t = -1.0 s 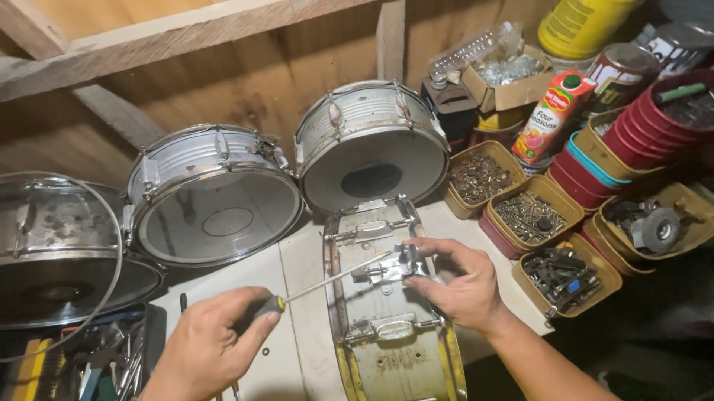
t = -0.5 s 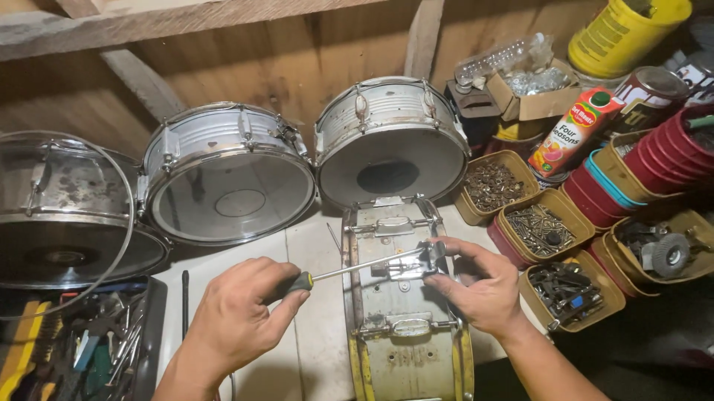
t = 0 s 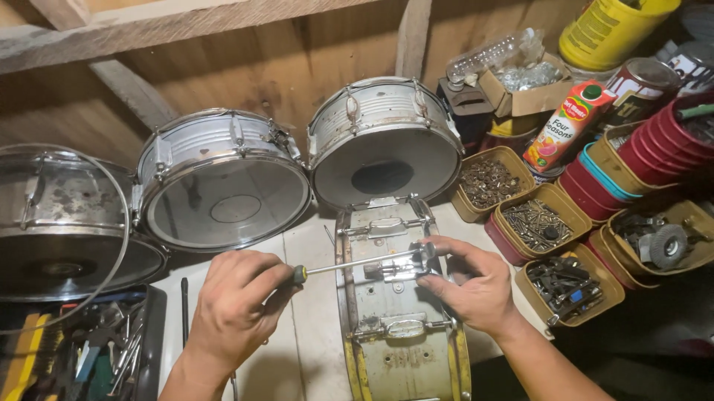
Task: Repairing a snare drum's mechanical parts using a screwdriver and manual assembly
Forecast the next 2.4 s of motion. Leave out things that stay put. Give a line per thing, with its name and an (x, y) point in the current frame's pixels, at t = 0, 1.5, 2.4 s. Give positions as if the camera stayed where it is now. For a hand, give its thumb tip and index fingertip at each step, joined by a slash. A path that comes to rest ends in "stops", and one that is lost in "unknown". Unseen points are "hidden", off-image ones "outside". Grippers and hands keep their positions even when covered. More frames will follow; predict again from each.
screwdriver with black and yellow handle: (312, 272) (265, 294) hidden
left hand: (302, 285)/(290, 272) (264, 319)/(260, 308) (407, 266)/(413, 241)
right hand: (420, 280)/(428, 246) (432, 284)/(423, 241) (477, 253)/(449, 257)

